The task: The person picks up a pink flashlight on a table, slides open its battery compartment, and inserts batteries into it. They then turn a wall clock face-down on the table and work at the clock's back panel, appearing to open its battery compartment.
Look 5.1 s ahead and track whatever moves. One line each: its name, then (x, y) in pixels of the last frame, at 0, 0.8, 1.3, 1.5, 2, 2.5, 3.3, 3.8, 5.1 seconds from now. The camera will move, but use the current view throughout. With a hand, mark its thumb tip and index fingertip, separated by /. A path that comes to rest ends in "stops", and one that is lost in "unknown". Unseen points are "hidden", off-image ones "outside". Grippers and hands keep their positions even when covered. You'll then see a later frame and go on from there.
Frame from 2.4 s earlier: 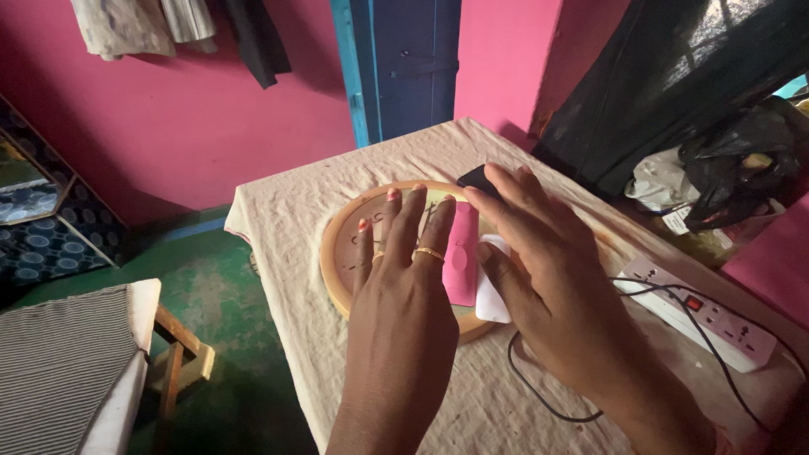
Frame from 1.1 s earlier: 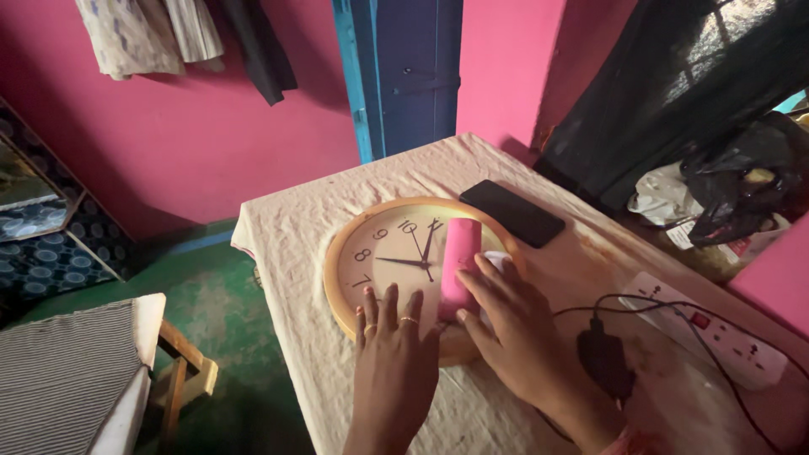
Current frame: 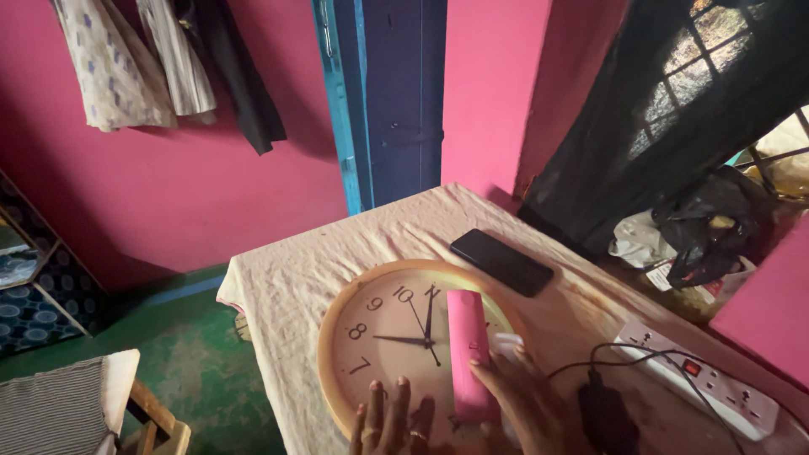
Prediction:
left hand: (450, 426)/(424, 397) (387, 381)/(373, 336) (388, 385)/(388, 335) (392, 383)/(393, 331) (417, 352)/(417, 313) (408, 349)/(410, 312) (411, 367)/(415, 329) (412, 370)/(412, 332) (410, 361)/(404, 331)
right hand: (486, 414)/(482, 368) outside/(482, 403) (459, 445)/(485, 401) (468, 448)/(496, 403) outside/(514, 419) (479, 422)/(515, 413) (456, 428)/(496, 387) (462, 433)/(497, 383) (465, 416)/(494, 365)

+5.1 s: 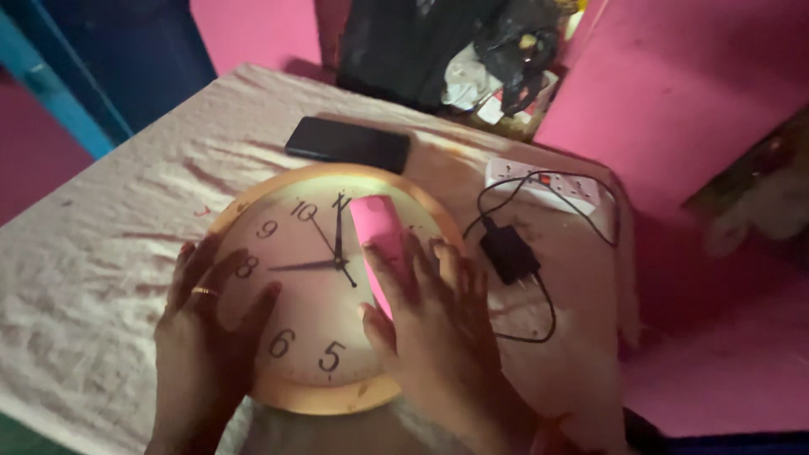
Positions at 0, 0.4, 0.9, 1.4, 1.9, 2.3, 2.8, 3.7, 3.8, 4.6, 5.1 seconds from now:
pink remote-shaped flashlight: (386, 259) (386, 259) (367, 249) (368, 254) (384, 263) (391, 271) (411, 268) (330, 258) (351, 263) (381, 238) (393, 239)
pink battery cover: hidden hidden hidden (390, 292) (406, 296) (418, 304) (436, 305) hidden hidden (352, 293) (362, 293)
white remote control: hidden hidden (417, 255) (419, 257) (428, 263) (429, 259) (440, 257) (482, 332) stops
left hand: (270, 289)/(243, 259) (270, 288)/(240, 261) (269, 282)/(240, 252) (267, 284)/(238, 245) (256, 282)/(205, 232) (247, 288)/(196, 242) (222, 290)/(185, 256) (325, 248)/(338, 237) (337, 249)/(358, 237) (346, 246)/(374, 237) (361, 239)/(382, 243)
right hand: (364, 312)/(374, 242) (366, 307)/(373, 239) (363, 304)/(360, 241) (369, 298)/(379, 244) (382, 315)/(416, 251) (388, 315)/(420, 265) (406, 313)/(432, 259) (353, 295)/(356, 257) (391, 257)/(396, 233) (401, 236)/(415, 210) (401, 239)/(427, 211)

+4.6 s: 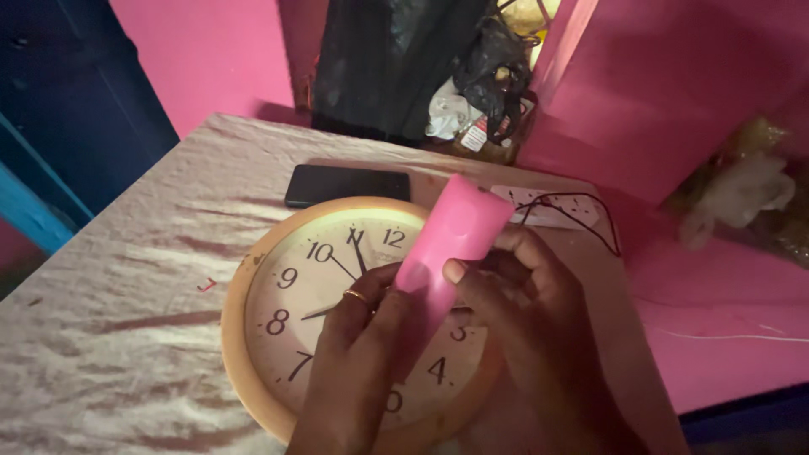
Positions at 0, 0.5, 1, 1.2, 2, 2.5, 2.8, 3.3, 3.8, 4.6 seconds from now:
pink remote-shaped flashlight: (435, 276) (446, 275) (449, 271) (454, 271) (456, 261) (430, 267) (427, 266) (420, 274) (410, 275) (413, 282)
pink battery cover: (411, 335) (422, 333) (426, 330) (427, 329) (433, 324) (424, 331) (423, 327) (418, 333) hidden hidden
left hand: (402, 290)/(415, 275) (415, 281)/(422, 279) (419, 277)/(431, 273) (420, 283)/(437, 276) (416, 261)/(439, 277) (415, 272)/(426, 262) (416, 276)/(420, 261) (408, 277)/(422, 262) (407, 274)/(418, 262) (403, 282)/(420, 268)
right hand: (460, 271)/(462, 244) (462, 274)/(474, 243) (465, 277)/(478, 245) (467, 274)/(483, 246) (474, 251)/(487, 216) (433, 288)/(448, 266) (433, 297)/(443, 259) (423, 297)/(435, 269) (416, 300)/(434, 287) (418, 309)/(429, 283)

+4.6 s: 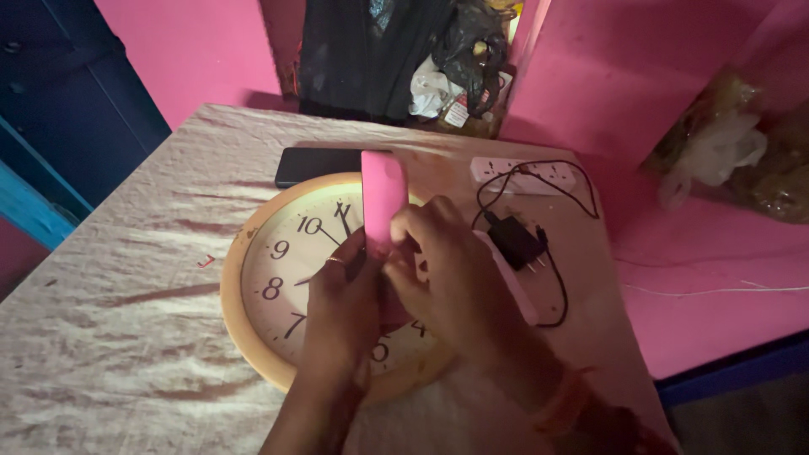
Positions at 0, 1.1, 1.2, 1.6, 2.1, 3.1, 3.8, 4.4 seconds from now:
pink remote-shaped flashlight: (387, 240) (392, 244) (394, 243) (401, 245) (396, 235) (436, 208) (437, 202) (432, 199)
pink battery cover: hidden hidden hidden hidden (399, 291) hidden hidden (416, 258)
left hand: (378, 241)/(396, 230) (383, 244)/(398, 234) (383, 247)/(398, 240) (388, 249)/(403, 246) (389, 242)/(400, 226) (427, 242)/(430, 209) (423, 234)/(429, 207) (405, 224)/(417, 208)
right hand: (392, 264)/(399, 238) (401, 248)/(404, 235) (401, 247)/(404, 235) (389, 240)/(407, 233) (410, 240)/(420, 242) (445, 222)/(432, 226) (453, 224)/(437, 228) (458, 176)/(447, 159)

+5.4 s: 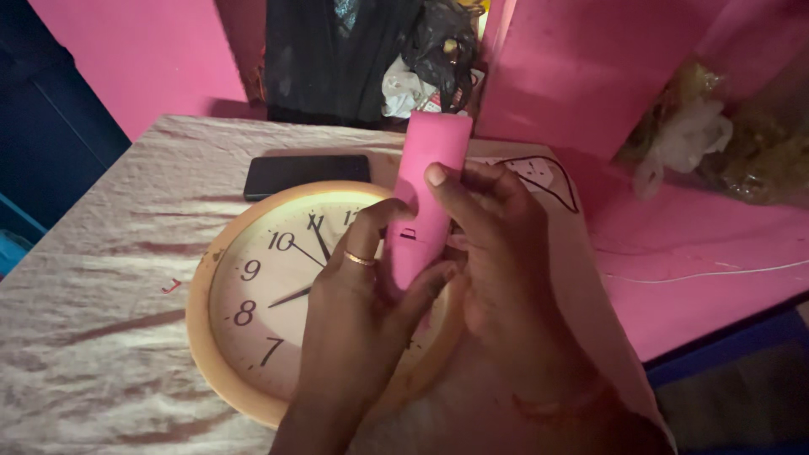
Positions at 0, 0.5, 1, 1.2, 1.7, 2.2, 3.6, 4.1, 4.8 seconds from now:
pink remote-shaped flashlight: (423, 206) (421, 222) (421, 234) (419, 236) (421, 235) (417, 241) (427, 235) (433, 223) (417, 211)
pink battery cover: (407, 264) (407, 269) (403, 279) (402, 281) (402, 279) (386, 273) hidden hidden hidden
left hand: (445, 272)/(406, 211) (444, 271)/(400, 219) (447, 275)/(410, 223) (445, 274)/(411, 221) (449, 267)/(399, 250) (421, 251)/(384, 240) (402, 232)/(397, 239) (407, 232)/(404, 222) (404, 230)/(411, 215)
right hand: (439, 172)/(450, 168) (435, 184)/(441, 178) (430, 191)/(439, 190) (428, 196)/(436, 192) (426, 194)/(438, 186) (412, 211)/(402, 224) (433, 203)/(424, 201) (435, 198)/(446, 190) (426, 201)/(426, 181)

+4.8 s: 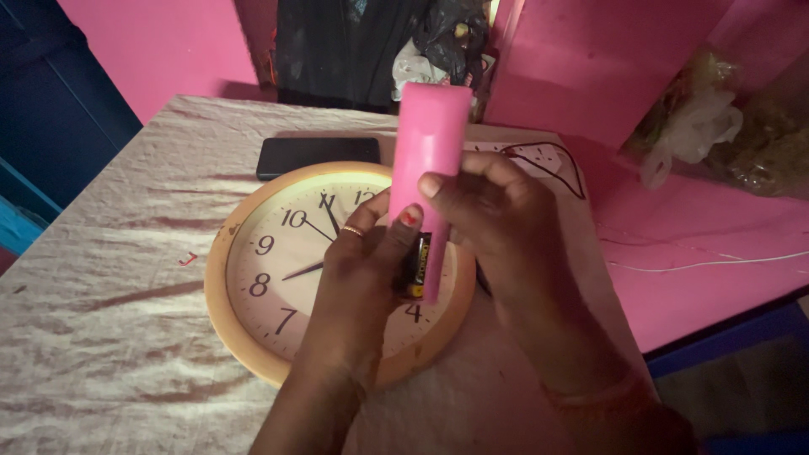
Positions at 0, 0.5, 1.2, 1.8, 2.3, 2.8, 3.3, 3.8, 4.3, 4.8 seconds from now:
pink remote-shaped flashlight: (423, 195) (419, 208) (432, 215) (382, 222) (369, 241) (386, 263) (393, 260) (401, 269) (405, 279) (402, 290)
left hand: (410, 213)/(417, 200) (410, 215)/(424, 219) (399, 238)/(396, 224) (325, 204)/(302, 191) (302, 194)/(323, 187) (330, 198)/(351, 196) (368, 198)/(374, 174) (367, 185)/(386, 173) (380, 193)/(402, 175) (386, 204)/(410, 189)
right hand: (433, 184)/(432, 165) (432, 199)/(430, 175) (446, 191)/(455, 150) (445, 217)/(460, 195) (407, 288)/(399, 241) (400, 264)/(400, 222) (407, 244)/(382, 176) (393, 241)/(387, 164) (401, 208)/(405, 172) (417, 240)/(422, 224)

